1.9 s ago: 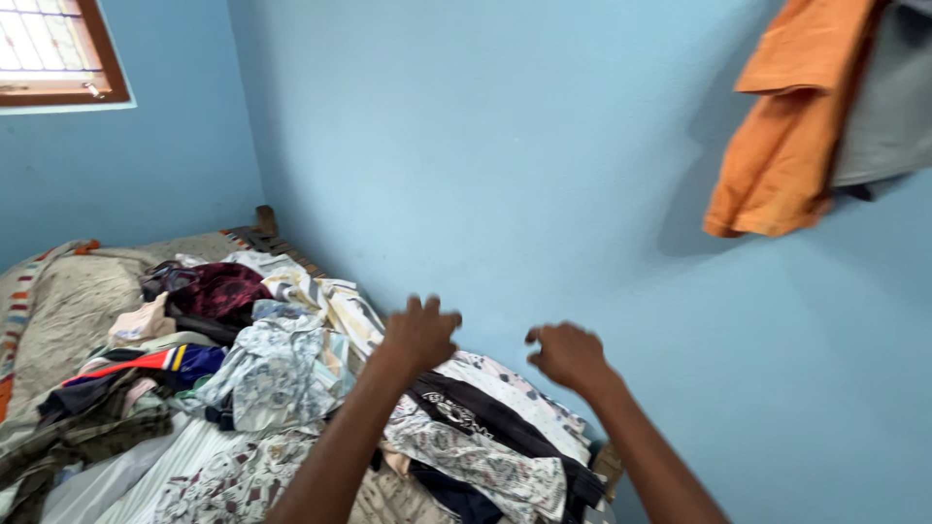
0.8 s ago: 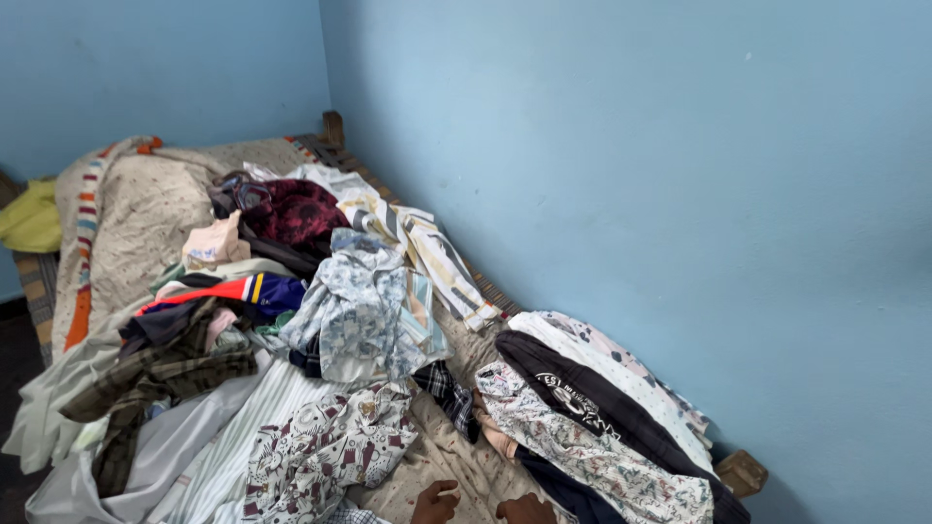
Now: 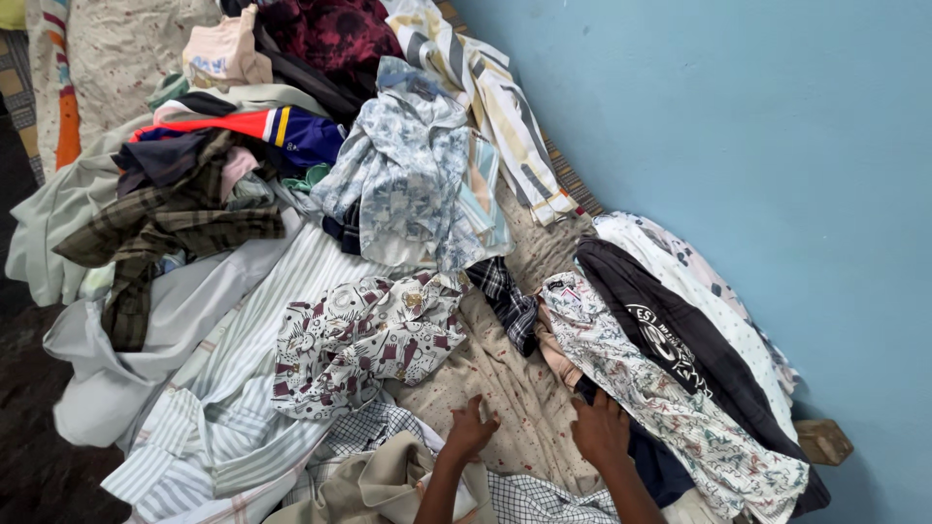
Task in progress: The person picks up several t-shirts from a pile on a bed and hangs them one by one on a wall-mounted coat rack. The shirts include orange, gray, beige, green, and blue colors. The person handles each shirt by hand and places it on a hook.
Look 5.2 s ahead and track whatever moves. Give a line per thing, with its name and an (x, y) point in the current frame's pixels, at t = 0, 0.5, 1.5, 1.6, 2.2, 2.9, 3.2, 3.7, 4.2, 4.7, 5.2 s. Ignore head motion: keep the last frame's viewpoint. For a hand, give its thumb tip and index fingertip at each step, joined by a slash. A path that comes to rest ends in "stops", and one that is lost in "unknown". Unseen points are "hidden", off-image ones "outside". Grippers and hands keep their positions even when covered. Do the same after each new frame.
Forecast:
beige and navy t-shirt: (629, 434) (578, 429) (559, 461) (562, 452) (619, 469) outside outside hidden hidden hidden hidden
left hand: (501, 418)/(480, 392) (493, 409)/(480, 400) (565, 482)/(577, 473) (575, 493)/(588, 487) (574, 383)/(602, 341) (777, 386)/(767, 393) outside unknown
right hand: (573, 424)/(573, 399) (529, 424)/(537, 399) (531, 397)/(536, 380) (531, 428)/(535, 397) (602, 376)/(593, 379) outside/(924, 415) outside unknown

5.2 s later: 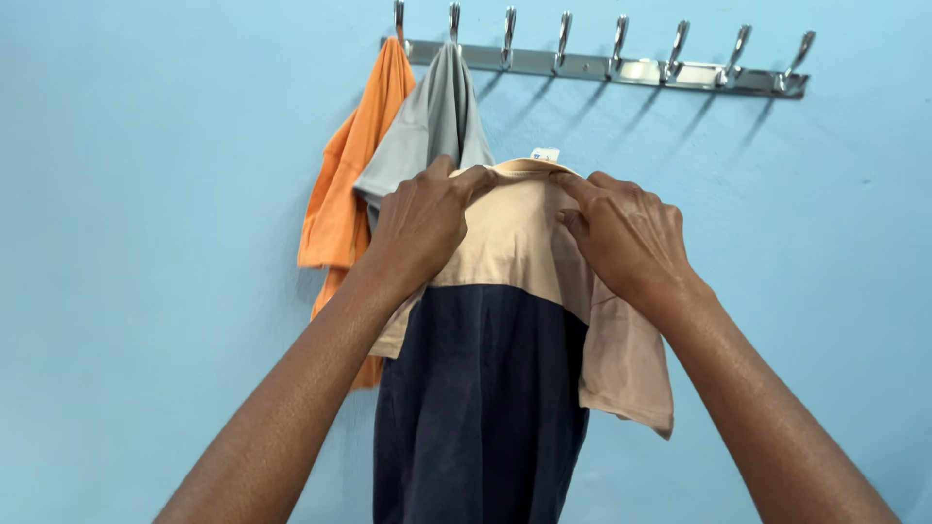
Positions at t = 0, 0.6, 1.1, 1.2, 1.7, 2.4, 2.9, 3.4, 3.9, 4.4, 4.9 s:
beige and navy t-shirt: (495, 327) (480, 219) (487, 167) (487, 159) (496, 149) (496, 143) (491, 156) (492, 167) (491, 181) (497, 192) (493, 200)
left hand: (447, 197)/(494, 178) (448, 116)/(484, 101) (451, 67)/(488, 37) (454, 71)/(475, 45) (462, 83)/(474, 39) (467, 72)/(473, 42) (475, 79)/(475, 79) (489, 111)/(479, 96) (477, 141)/(465, 119) (488, 159)/(470, 126) (448, 226)/(433, 195)
right hand: (568, 217)/(558, 181) (550, 141)/(546, 107) (565, 81)/(546, 43) (568, 82)/(540, 41) (555, 94)/(532, 40) (536, 86)/(523, 37) (517, 107)/(522, 67) (521, 119)/(524, 100) (523, 143)/(528, 131) (542, 182)/(543, 165) (599, 236)/(600, 214)

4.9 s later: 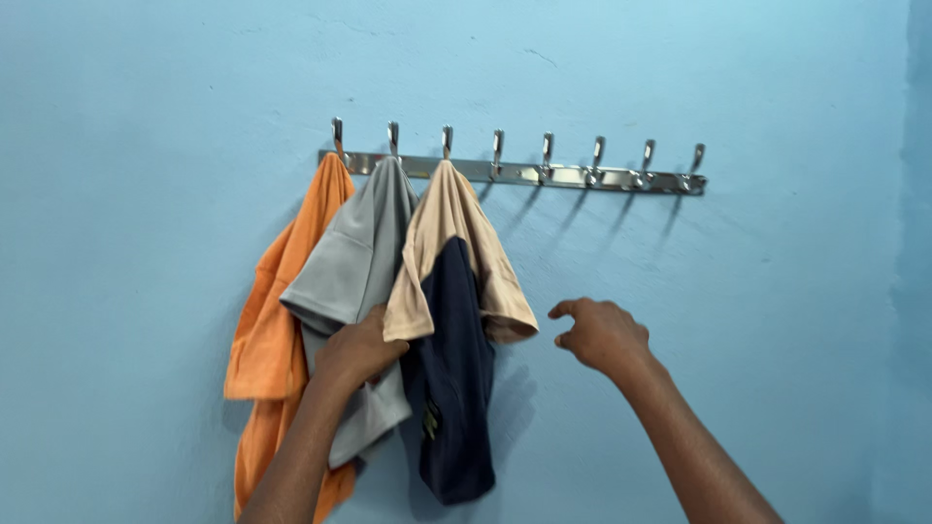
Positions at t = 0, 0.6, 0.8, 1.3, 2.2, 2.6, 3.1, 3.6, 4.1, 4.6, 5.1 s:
left hand: (403, 347)/(382, 312) outside outside outside unknown
right hand: (559, 344)/(556, 319) (642, 470)/(630, 427) outside/(591, 490) outside unknown

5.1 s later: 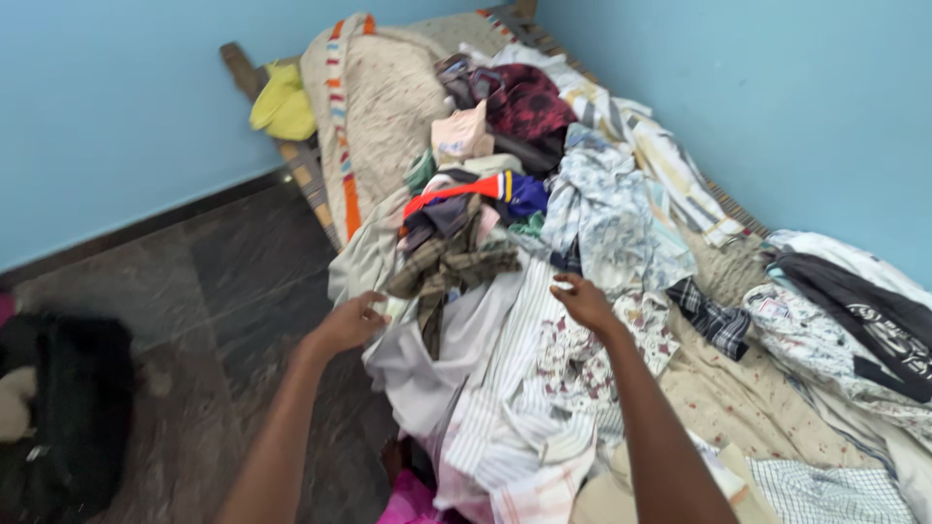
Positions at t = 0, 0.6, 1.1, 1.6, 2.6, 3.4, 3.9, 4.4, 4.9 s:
green and pink t-shirt: (457, 138) (457, 138) (457, 138) (457, 138) (458, 145) (493, 162) (511, 164) (524, 179) (529, 137)
pale gray shirt with black and white panels: (481, 166) (481, 166) (481, 166) (481, 166) (475, 196) (467, 197) stops
left hand: (389, 320)/(383, 300) (447, 219)/(444, 208) (466, 225)/(460, 190) (468, 237)/(459, 209) (442, 226)/(446, 222) (528, 249)/(533, 245) (511, 227)/(517, 191) (527, 177)/(532, 172) (567, 184)/(570, 159)
right hand: (551, 288)/(556, 277) (482, 264)/(489, 260) (496, 247)/(503, 241) (470, 208)/(477, 184) (479, 237)/(479, 212) (521, 216)/(531, 221) (546, 229)/(540, 233) (581, 231)/(579, 238) (556, 166)/(571, 153)

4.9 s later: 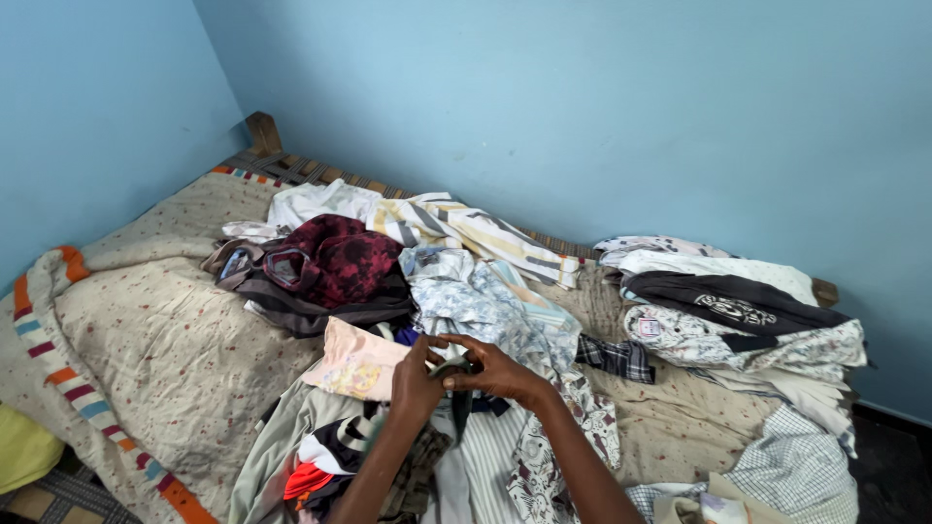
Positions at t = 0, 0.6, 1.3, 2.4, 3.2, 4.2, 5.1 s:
green and pink t-shirt: (400, 371) (589, 465) outside outside outside outside outside
left hand: (456, 372)/(443, 345) (622, 449)/(609, 423) outside outside outside outside outside
right hand: (445, 379)/(440, 337) (627, 429)/(637, 420) outside outside outside outside outside

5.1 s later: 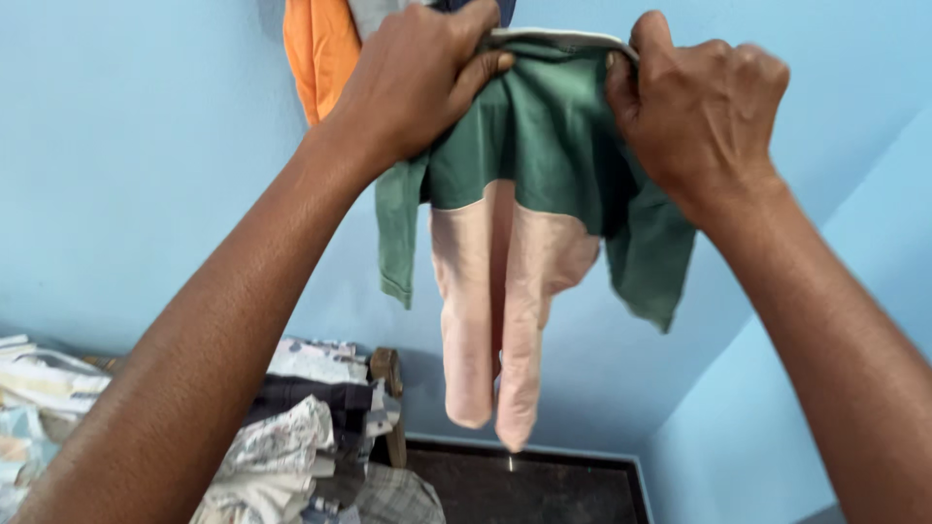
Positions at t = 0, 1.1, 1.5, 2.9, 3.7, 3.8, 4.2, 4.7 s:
green and pink t-shirt: (517, 211) outside outside outside outside outside outside outside
left hand: (512, 54)/(479, 38) outside outside outside outside outside outside outside
right hand: (630, 48)/(660, 66) outside outside outside outside outside outside outside

